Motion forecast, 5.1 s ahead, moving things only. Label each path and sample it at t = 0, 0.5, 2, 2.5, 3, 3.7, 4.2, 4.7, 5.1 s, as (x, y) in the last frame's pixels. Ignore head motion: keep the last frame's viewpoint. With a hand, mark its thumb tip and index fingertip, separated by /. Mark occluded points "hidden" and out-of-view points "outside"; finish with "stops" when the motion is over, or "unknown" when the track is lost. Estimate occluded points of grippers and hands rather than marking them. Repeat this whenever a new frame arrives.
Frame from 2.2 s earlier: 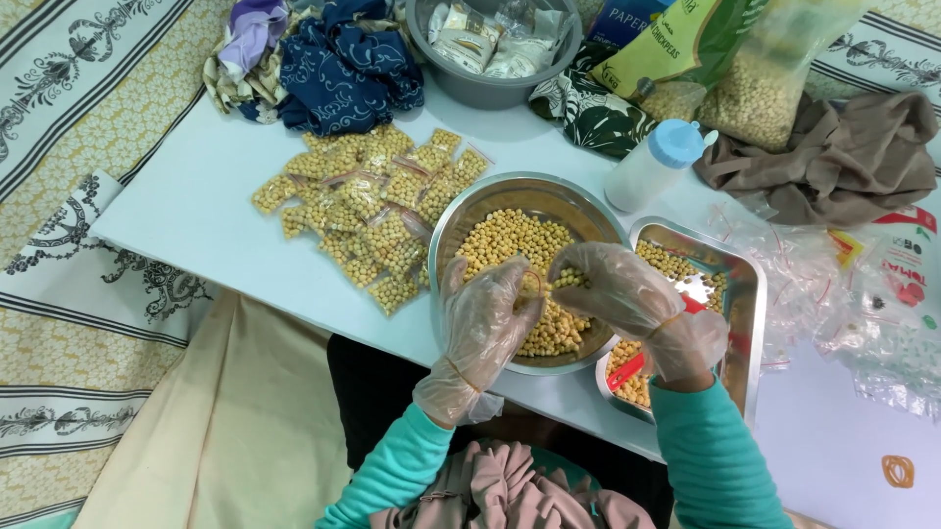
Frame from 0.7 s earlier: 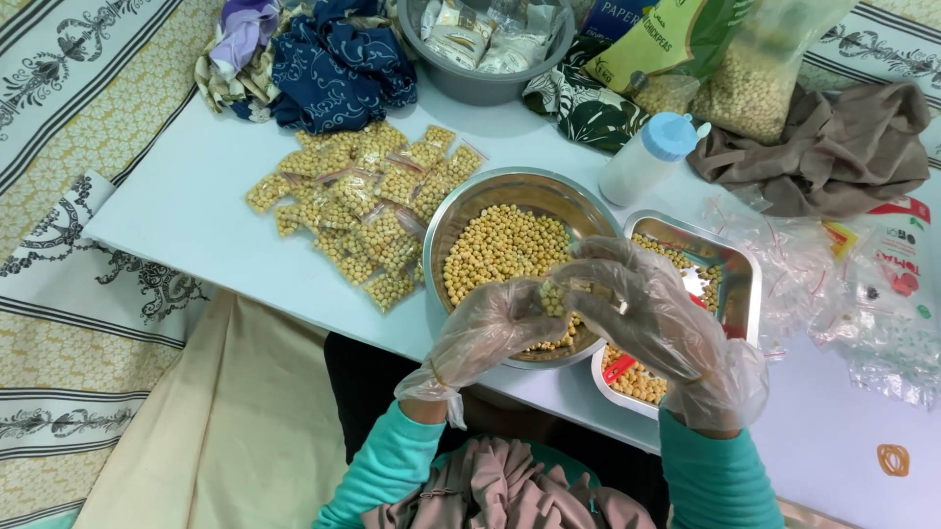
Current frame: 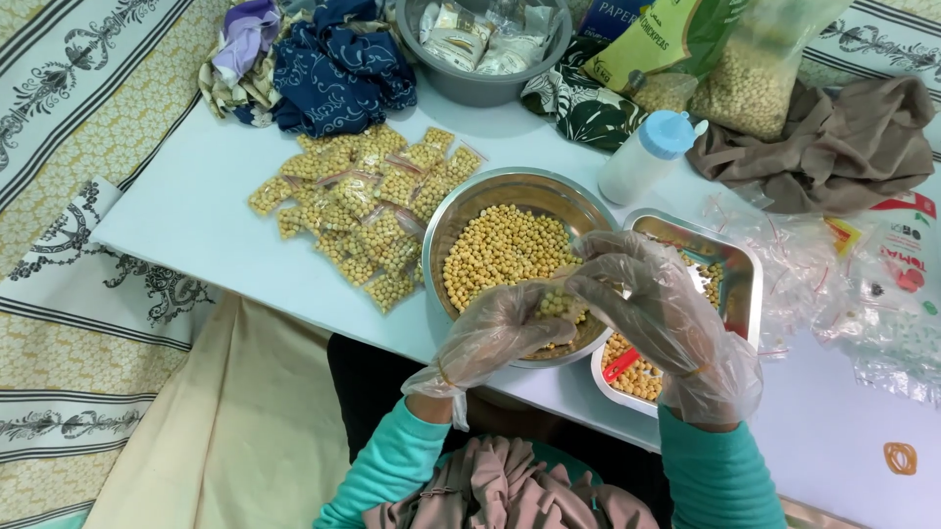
small clear zip bag of chickpeas: (557, 301) (539, 289) (532, 293) (535, 292) (532, 290) (550, 298) (550, 308) (552, 313) (547, 317)
left hand: (563, 332)/(565, 311) (554, 305)/(552, 273) (559, 314)/(539, 272) (559, 314)/(546, 270) (552, 313)/(536, 260) (555, 319)/(554, 301) (556, 307)/(557, 297) (548, 302)/(548, 297) (539, 303)/(539, 305)
right hand: (575, 287)/(576, 287) (564, 290)/(568, 283) (557, 290)/(558, 280) (547, 290)/(537, 271) (540, 310)/(540, 291) (578, 293)/(565, 276) (568, 294)/(562, 298) (570, 299)/(563, 302) (567, 309)/(559, 305)

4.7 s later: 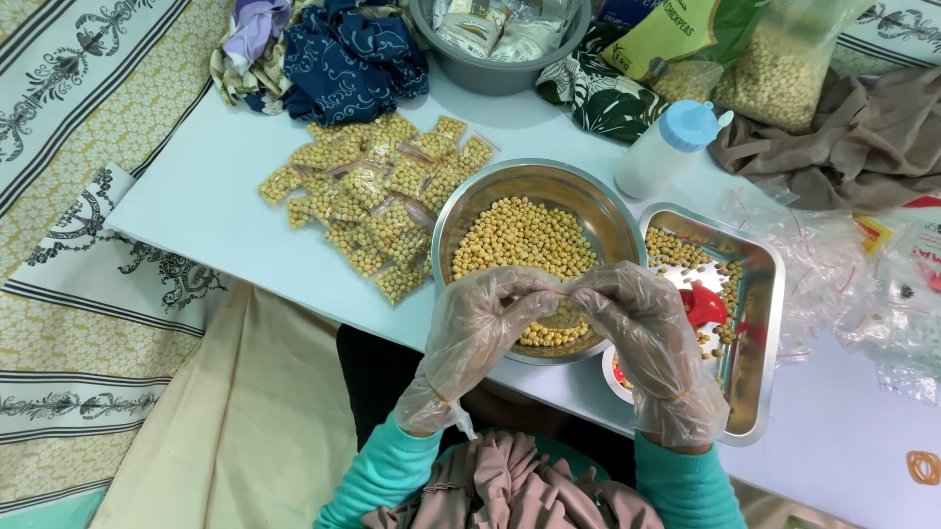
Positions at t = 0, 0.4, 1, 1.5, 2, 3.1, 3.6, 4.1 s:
small clear zip bag of chickpeas: (560, 306) (556, 310) (552, 317) (555, 314) (565, 309) (470, 230) (371, 153) hidden
left hand: (556, 294)/(556, 289) (547, 295)/(547, 297) (546, 301)/(549, 301) (541, 295)/(535, 304) (566, 335)/(560, 317) (490, 253)/(484, 222) (364, 132)/(363, 131) (413, 179)/(433, 163)
right hand: (579, 291)/(572, 294) (576, 301)/(568, 297) (561, 310)/(560, 309) (582, 303)/(579, 311) (594, 292)/(595, 308) (464, 239)/(482, 213) (379, 162)/(389, 141) (478, 208)/(473, 202)

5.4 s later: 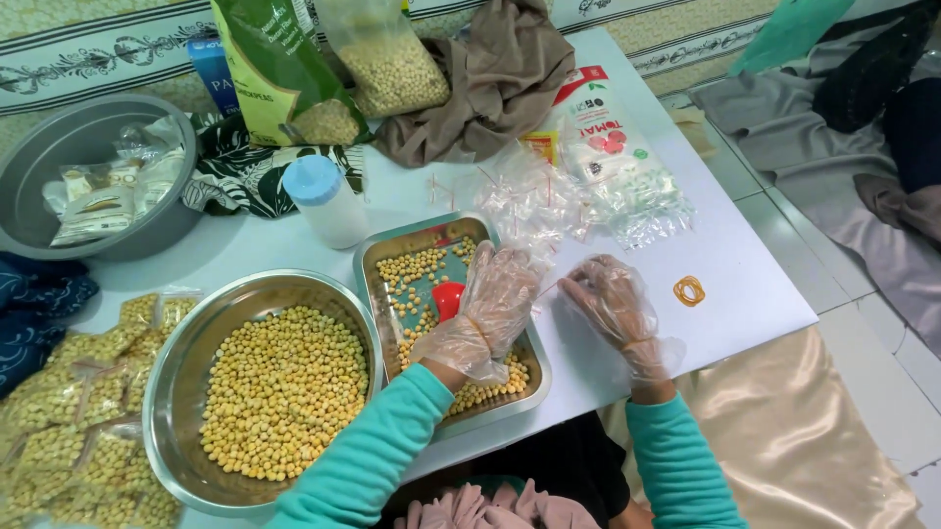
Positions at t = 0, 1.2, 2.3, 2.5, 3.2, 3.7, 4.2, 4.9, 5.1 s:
small clear zip bag of chickpeas: (553, 287) (313, 440) (129, 514) (100, 520) (178, 482) (166, 483) (202, 456) (213, 452) (210, 454)
left hand: (535, 283)/(534, 281) (343, 471)/(300, 413) (178, 511)/(120, 475) (150, 519)/(89, 477) (215, 482)/(169, 447) (189, 493)/(164, 450) (233, 465)/(187, 434) stops
right hand: (556, 279)/(570, 283) (303, 442)/(324, 438) (199, 419)/(231, 389) (178, 408)/(188, 373) (252, 444)/(241, 425) (196, 453)/(178, 436) (217, 439)/(204, 427) (251, 450)/(247, 430) (212, 446)/(204, 428)

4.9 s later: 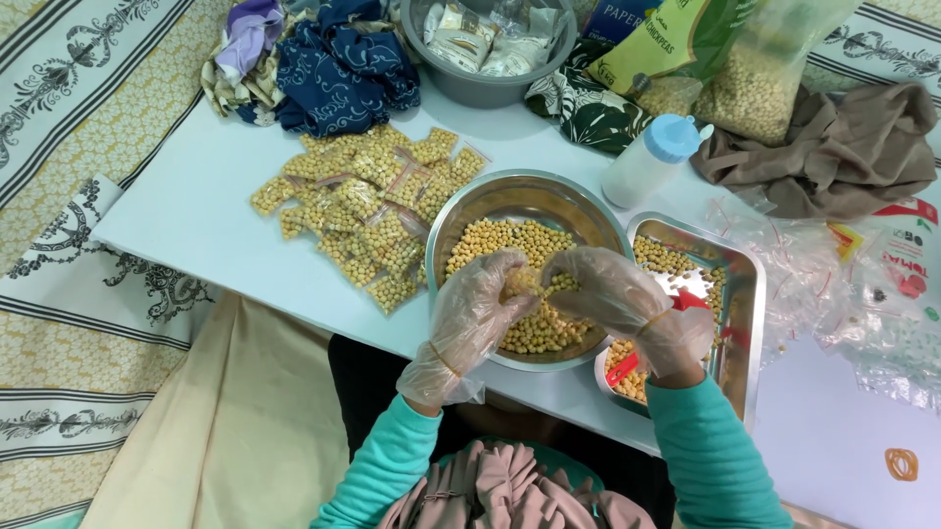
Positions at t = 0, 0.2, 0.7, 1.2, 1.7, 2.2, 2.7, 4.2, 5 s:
small clear zip bag of chickpeas: (522, 282) (525, 282) (521, 280) (521, 288) (538, 291) (552, 290) (546, 299) (557, 316) (556, 318)
left hand: (539, 297)/(524, 259) (541, 300)/(524, 258) (542, 296)/(526, 257) (540, 301)/(535, 281) (549, 325)/(558, 295) (551, 336)/(562, 301) (556, 325)/(561, 288) (552, 304)/(548, 305) (551, 299)/(553, 309)
right hand: (553, 301)/(546, 284) (549, 278)/(537, 260) (547, 275)/(532, 256) (558, 282)/(530, 259) (571, 283)/(569, 276) (584, 283)/(580, 274) (576, 305)/(572, 291) (570, 300)/(569, 301) (558, 297)/(556, 315)

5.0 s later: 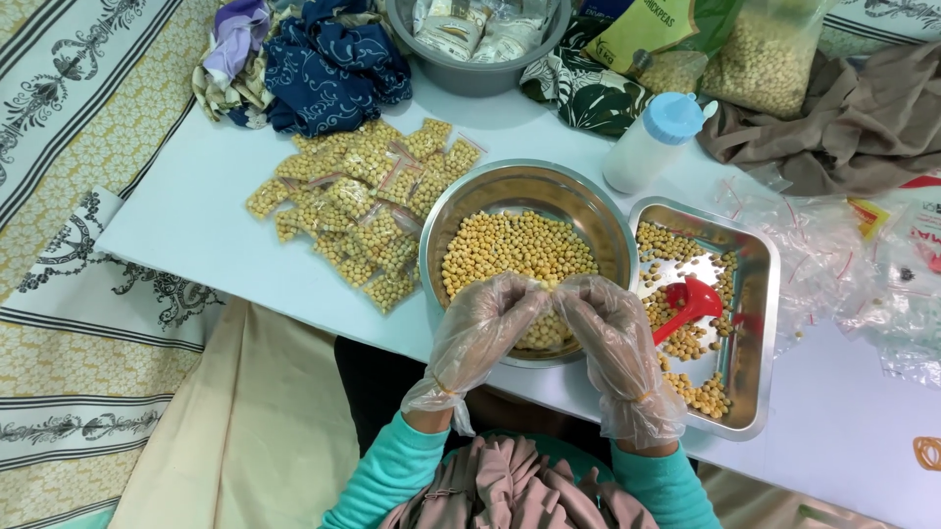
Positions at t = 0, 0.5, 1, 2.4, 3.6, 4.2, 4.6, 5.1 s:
small clear zip bag of chickpeas: (547, 316) (549, 321) (545, 320) (548, 329) (550, 331) (553, 328) (542, 319) (510, 284)
left hand: (541, 297)/(543, 307) (546, 303)/(547, 310) (542, 292)/(538, 307) (543, 309)/(542, 318) (537, 313)/(539, 316) (551, 320)/(549, 314) (554, 342)/(551, 326) (515, 303)/(517, 293)
right hand: (549, 294)/(548, 312) (553, 299)/(550, 316) (547, 301)/(542, 309) (560, 312)/(557, 320) (569, 322)/(569, 341) (571, 318)/(566, 328) (545, 325)/(546, 320) (494, 291)/(509, 288)

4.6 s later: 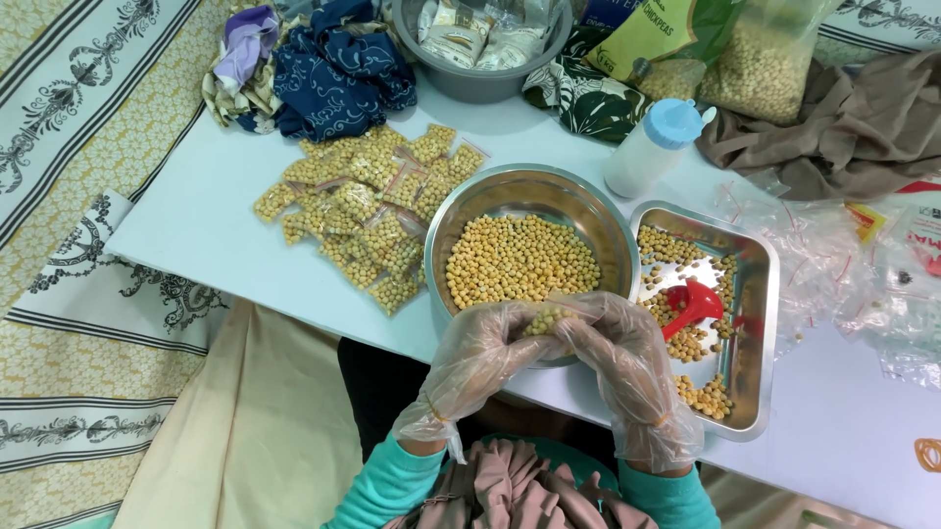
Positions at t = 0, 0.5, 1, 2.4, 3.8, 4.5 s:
small clear zip bag of chickpeas: (545, 320) (514, 285) (353, 211) stops
small empty clear zip bag: hidden hidden hidden (826, 345) (634, 341) (556, 317)
left hand: (559, 341)/(556, 326) (521, 302)/(523, 292) (370, 233)/(366, 216) (797, 345)/(794, 343) (646, 349)/(644, 291) (573, 334)/(556, 287)
right hand: (550, 324)/(551, 319) (500, 289)/(515, 287) (410, 193)/(423, 208) (830, 369)/(832, 355) (647, 352)/(639, 351) (572, 326)/(572, 317)

